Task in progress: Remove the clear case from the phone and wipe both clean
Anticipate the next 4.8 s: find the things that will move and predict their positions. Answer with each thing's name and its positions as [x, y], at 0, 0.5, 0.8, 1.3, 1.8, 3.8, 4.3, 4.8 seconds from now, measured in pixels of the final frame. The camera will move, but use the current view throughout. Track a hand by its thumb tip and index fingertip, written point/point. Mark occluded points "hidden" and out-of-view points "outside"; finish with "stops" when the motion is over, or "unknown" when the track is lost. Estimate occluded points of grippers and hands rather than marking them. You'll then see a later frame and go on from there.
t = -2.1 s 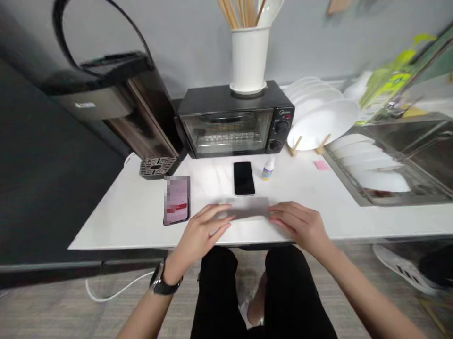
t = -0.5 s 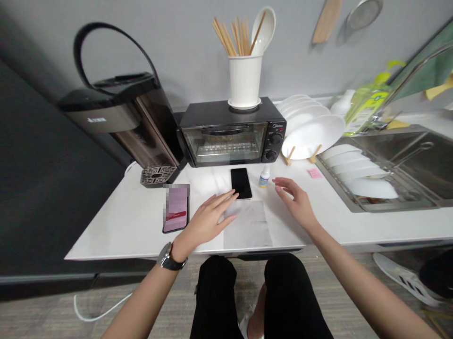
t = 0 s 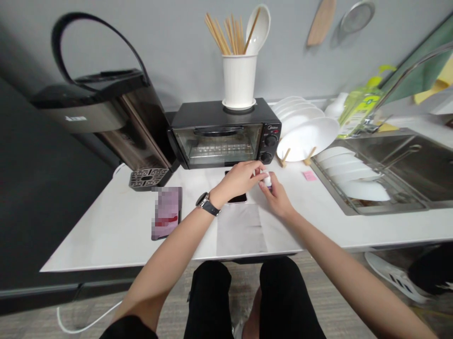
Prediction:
small white spray bottle: [267, 180] [275, 183] [276, 183] [274, 191] hidden [281, 184] stops
small clear bottle cap: [264, 172] [254, 168] [262, 181] hidden hidden hidden hidden hidden
black smartphone: [237, 191] [237, 191] [237, 191] [237, 191] [237, 191] [232, 180] [236, 181] [236, 182]
clear phone case: [237, 192] [237, 192] [237, 192] [237, 192] [237, 192] [232, 182] stops
left hand: [269, 176]/[267, 175] [259, 169]/[256, 170] [265, 183]/[266, 182] [232, 173]/[237, 162] [222, 175]/[226, 165] [240, 190]/[227, 178] [234, 192]/[229, 176] [235, 196]/[233, 177]
right hand: [259, 183]/[258, 179] [267, 181]/[270, 187] [267, 182]/[268, 183] [264, 195]/[266, 175] [255, 218]/[239, 215] unknown

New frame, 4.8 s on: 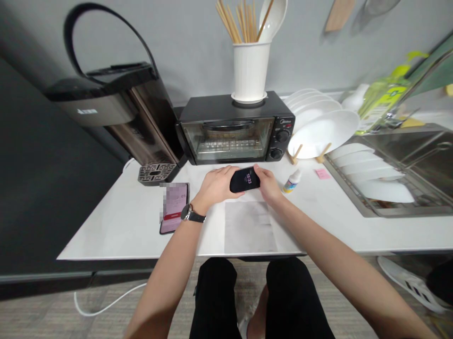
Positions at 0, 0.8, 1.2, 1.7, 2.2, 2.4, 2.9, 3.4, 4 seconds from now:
white cleaning wipe: [249, 227] [249, 227] [249, 227] [249, 227] [249, 227] [249, 227] [249, 227] [249, 227] [289, 227]
black smartphone: [244, 179] [242, 169] [244, 169] [236, 164] [237, 164] [248, 181] [249, 182] [242, 183] [242, 183]
clear phone case: [244, 180] [242, 171] [245, 172] [247, 174] [252, 197] [254, 219] [258, 225] [243, 225] [240, 226]
left hand: [243, 194]/[241, 174] [244, 183]/[233, 162] [247, 183]/[235, 163] [245, 176]/[235, 156] [243, 178]/[236, 153] [250, 193]/[251, 171] [251, 189]/[251, 171] [230, 227]/[231, 208] [226, 218]/[230, 211]

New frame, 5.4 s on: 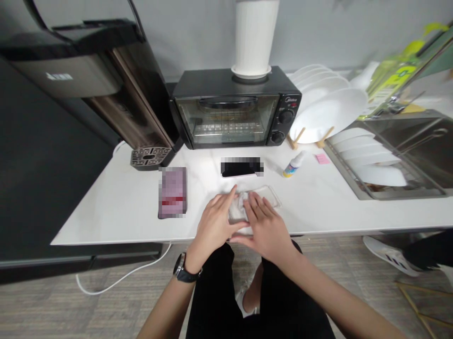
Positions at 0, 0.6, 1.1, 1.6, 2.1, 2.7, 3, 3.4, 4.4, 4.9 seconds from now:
white cleaning wipe: [243, 205] [252, 196] [261, 200] [256, 206] [239, 211] [236, 211] [266, 198] [237, 212] [257, 192] [269, 196]
right hand: [230, 240]/[244, 202] [233, 236]/[247, 200] [258, 221]/[265, 198] [252, 233]/[254, 210] [232, 243]/[235, 216] [230, 244]/[233, 216] [264, 217]/[266, 202] [234, 239]/[237, 217] [245, 217]/[255, 196] [260, 220]/[266, 201]

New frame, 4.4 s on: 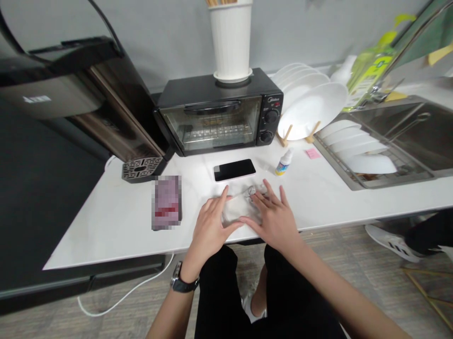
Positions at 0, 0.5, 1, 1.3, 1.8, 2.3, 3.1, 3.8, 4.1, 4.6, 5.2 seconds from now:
white cleaning wipe: [251, 194] [262, 197] [247, 210] [258, 194] [255, 206] [232, 218] [253, 208] [259, 198] [235, 204] [255, 191] [257, 190]
right hand: [241, 221]/[249, 198] [255, 222]/[260, 202] [247, 240]/[246, 216] [249, 219]/[256, 198] [255, 229]/[254, 211] [226, 251]/[229, 222] [249, 234]/[251, 213] [254, 220]/[257, 203] [222, 231]/[230, 208] [244, 212]/[251, 194] [247, 212]/[252, 195]

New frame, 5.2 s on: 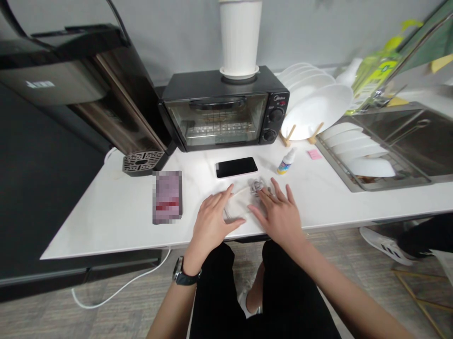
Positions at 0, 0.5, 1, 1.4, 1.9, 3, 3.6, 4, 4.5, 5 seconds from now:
white cleaning wipe: [258, 187] [258, 199] [244, 209] [241, 195] [258, 190] [266, 192] [264, 192] [239, 208] [232, 209] [235, 203]
right hand: [248, 209]/[252, 192] [255, 215]/[255, 202] [240, 231]/[240, 217] [231, 220]/[239, 200] [247, 213]/[256, 193] [256, 216]/[261, 197] [256, 215]/[260, 199] [234, 238]/[241, 213] [219, 243]/[228, 213] [224, 231]/[233, 205]

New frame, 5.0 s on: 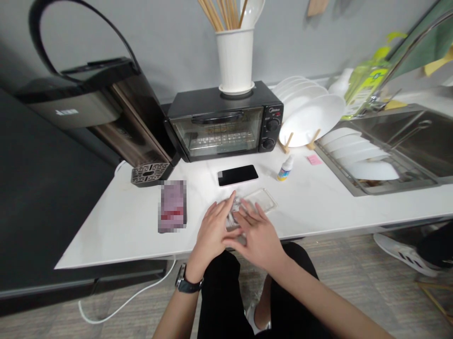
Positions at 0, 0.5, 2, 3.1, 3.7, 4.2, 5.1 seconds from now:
white cleaning wipe: [237, 210] [260, 197] [259, 204] [256, 203] [265, 197] [241, 209] [246, 196]
right hand: [227, 238]/[236, 212] [246, 220]/[255, 200] [252, 229]/[256, 210] [252, 230]/[254, 211] [261, 223]/[260, 206] [243, 236]/[243, 215] [238, 227]/[243, 204]

